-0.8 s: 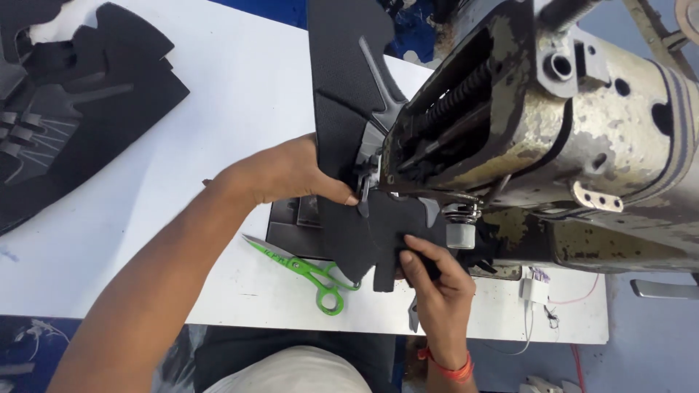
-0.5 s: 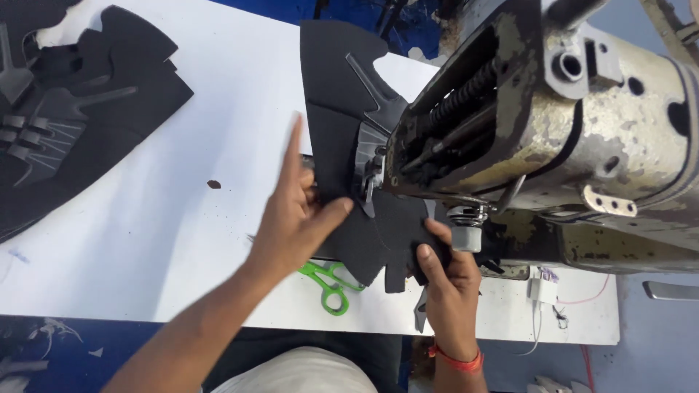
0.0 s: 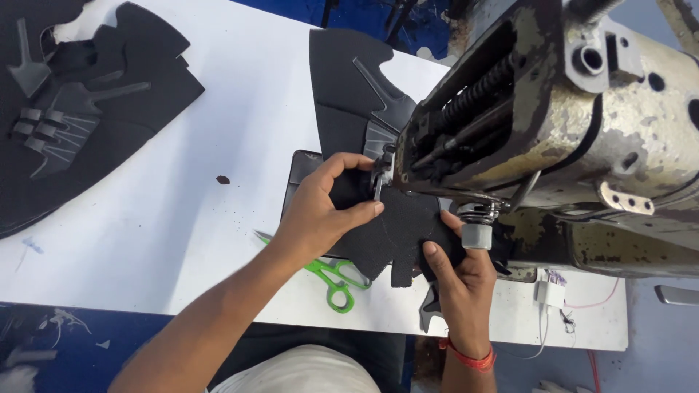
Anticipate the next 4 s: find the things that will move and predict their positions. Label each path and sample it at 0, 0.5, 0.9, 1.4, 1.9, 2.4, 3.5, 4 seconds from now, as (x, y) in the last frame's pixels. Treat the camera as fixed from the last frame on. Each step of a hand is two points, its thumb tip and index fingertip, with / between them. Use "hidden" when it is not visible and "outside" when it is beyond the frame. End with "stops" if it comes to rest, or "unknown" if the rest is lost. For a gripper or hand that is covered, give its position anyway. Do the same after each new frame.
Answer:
black shoe upper with grey overlays: (380, 183) (380, 181) (377, 168) (347, 122) (352, 153) (282, 217) (313, 262) (307, 261)
left hand: (380, 208)/(373, 171) (376, 212)/(374, 163) (365, 196)/(383, 148) (347, 186)/(342, 136) (368, 151)/(351, 161) (323, 219)/(299, 218) (267, 227)/(258, 212) (258, 241)/(237, 244)
right hand: (429, 245)/(443, 215) (423, 240)/(431, 213) (426, 229)/(439, 205) (444, 170)/(459, 152) (395, 259)/(381, 255) (379, 267)/(365, 259) (353, 291)/(370, 246) (364, 258)/(368, 232)

